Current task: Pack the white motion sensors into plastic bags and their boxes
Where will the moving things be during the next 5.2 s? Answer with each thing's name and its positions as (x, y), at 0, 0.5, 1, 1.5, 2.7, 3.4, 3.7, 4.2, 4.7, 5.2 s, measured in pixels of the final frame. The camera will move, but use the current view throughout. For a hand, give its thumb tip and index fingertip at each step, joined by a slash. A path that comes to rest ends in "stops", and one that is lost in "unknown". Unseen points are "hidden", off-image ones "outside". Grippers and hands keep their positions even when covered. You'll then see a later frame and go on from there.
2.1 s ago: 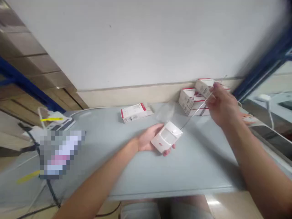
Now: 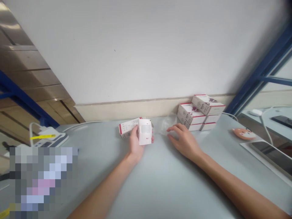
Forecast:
white motion sensor: (145, 132) (148, 133) (148, 134) (156, 141) (158, 141) (163, 139) (163, 137) (161, 134) stops
clear plastic bag: (168, 125) (169, 125) (177, 118) (185, 118) (168, 124) (165, 123) (167, 129) (164, 128) (163, 130) (162, 130)
left hand: (139, 125)/(147, 123) (142, 125)/(152, 128) (143, 125)/(152, 129) (151, 129)/(164, 137) (153, 129)/(165, 138) (158, 137)/(161, 128) (161, 138)/(158, 126) (161, 139)/(160, 133) (163, 142)/(162, 131) (161, 137)/(163, 131)
right hand: (170, 135)/(168, 133) (176, 128)/(174, 127) (185, 119)/(184, 117) (200, 115)/(202, 116) (180, 118)/(180, 119) (170, 131)/(168, 128) (167, 138)/(165, 130) (167, 140)/(164, 135) (166, 147)/(162, 133) (166, 140)/(165, 127)

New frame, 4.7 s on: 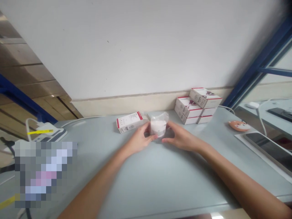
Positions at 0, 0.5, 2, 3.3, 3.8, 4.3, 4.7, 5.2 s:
white motion sensor: (158, 127) (158, 125) (150, 123) (154, 123) (156, 124) (155, 127) (153, 129) (156, 121)
clear plastic bag: (159, 123) (158, 122) (151, 123) (154, 123) (157, 124) (156, 127) (154, 129) (156, 121)
left hand: (160, 134)/(159, 125) (157, 130)/(159, 125) (150, 120)/(150, 119) (150, 121)/(145, 113) (152, 129)/(148, 119) (157, 135)/(151, 123) (151, 122)/(155, 129) (142, 124)/(153, 115)
right hand: (163, 140)/(159, 127) (162, 133)/(162, 121) (163, 130)/(164, 133) (165, 123)/(167, 123) (171, 123)/(175, 124) (167, 122)/(172, 125) (167, 125)/(170, 130) (171, 119)/(173, 124)

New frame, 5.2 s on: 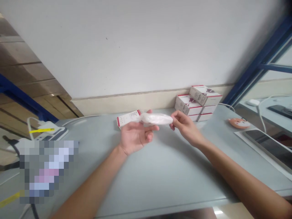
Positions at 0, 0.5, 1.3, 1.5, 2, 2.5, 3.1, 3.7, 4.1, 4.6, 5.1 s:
white motion sensor: (155, 119) (153, 126) (154, 134) (156, 128) (163, 119) (171, 116) (174, 111) (162, 112) (162, 113) (161, 118) (159, 124)
clear plastic bag: (156, 119) (154, 126) (154, 132) (156, 127) (163, 118) (172, 115) (174, 110) (163, 111) (163, 112) hidden hidden
white and red cardboard box: (129, 119) (129, 119) (129, 119) (129, 119) (135, 123) (151, 130) (154, 129) (150, 127) (152, 127) (151, 129) (155, 137)
left hand: (142, 123)/(152, 114) (145, 116)/(148, 128) (152, 119)/(159, 124) (145, 117)/(160, 122) (142, 128)/(140, 116) (160, 137)/(157, 118) (163, 136)/(161, 118) (160, 129)/(156, 117) (160, 129)/(156, 117) (161, 131)/(157, 117) (165, 135)/(158, 122)
right hand: (170, 117)/(172, 122) (165, 127)/(169, 130) (156, 149)/(153, 125) (157, 143)/(156, 122) (161, 130)/(164, 112) (166, 122)/(170, 114) (169, 126)/(165, 126) (168, 127)/(174, 103) (174, 123)/(172, 105) (170, 133)/(161, 127) (167, 125)/(175, 105)

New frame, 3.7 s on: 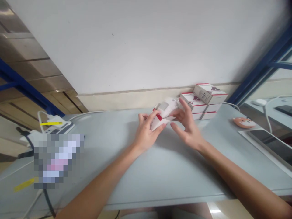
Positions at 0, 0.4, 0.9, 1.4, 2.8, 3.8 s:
white motion sensor: (167, 108) (167, 109) (165, 114) (163, 119) hidden hidden
white and red cardboard box: (155, 122) (156, 122) (156, 123) (161, 128) (163, 129) (153, 120)
left hand: (164, 124)/(160, 112) (164, 125)/(159, 113) (164, 126)/(161, 113) (168, 131)/(162, 118) (163, 126)/(162, 119) (165, 131)/(161, 118)
right hand: (172, 122)/(179, 99) (177, 119)/(177, 101) (174, 129)/(165, 122) (171, 121)/(180, 101) (172, 125)/(163, 121) (162, 133)/(157, 122)

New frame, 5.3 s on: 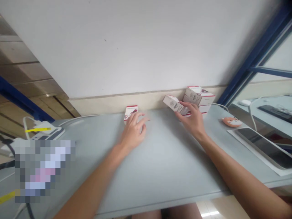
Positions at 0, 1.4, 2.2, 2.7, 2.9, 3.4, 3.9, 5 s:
white and red cardboard box: (177, 105) (172, 127) (157, 127) (155, 125) (156, 126) (155, 128) (149, 124) (149, 120)
small white mounting bracket: hidden hidden (155, 130) (157, 123) (156, 119) (156, 120) (169, 111) (166, 123)
left hand: (142, 125)/(149, 121) (155, 136)/(167, 132) (159, 134)/(153, 129) (157, 131)/(150, 125) (156, 129)/(146, 119) (156, 130)/(151, 115) (154, 129)/(157, 119) (151, 127)/(154, 118)
right hand: (177, 112)/(179, 103) (174, 113)/(177, 123) (171, 120)/(165, 115) (163, 128)/(165, 117) (170, 117)/(168, 117) (166, 123)/(159, 116) (175, 111)/(176, 112) (168, 120)/(165, 119)

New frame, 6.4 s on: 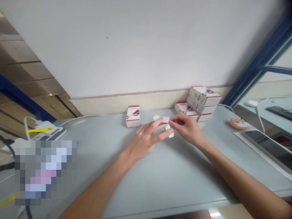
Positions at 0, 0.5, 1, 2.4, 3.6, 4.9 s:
white and red cardboard box: (157, 129) (161, 125) (153, 121) (160, 116) stops
white motion sensor: hidden (175, 117) (191, 106) (178, 114) (160, 133) (163, 138)
clear plastic bag: hidden (177, 116) (193, 106) (179, 113) (187, 130) (188, 135)
left hand: (153, 133)/(171, 129) (160, 133)/(162, 115) (151, 126)/(150, 111) (146, 126)/(152, 116) (155, 124)/(165, 124) (157, 131)/(170, 134)
right hand: (169, 121)/(170, 124) (178, 111)/(179, 114) (208, 97)/(208, 102) (190, 106)/(190, 112) (184, 112)/(184, 117) (184, 113)/(181, 117)

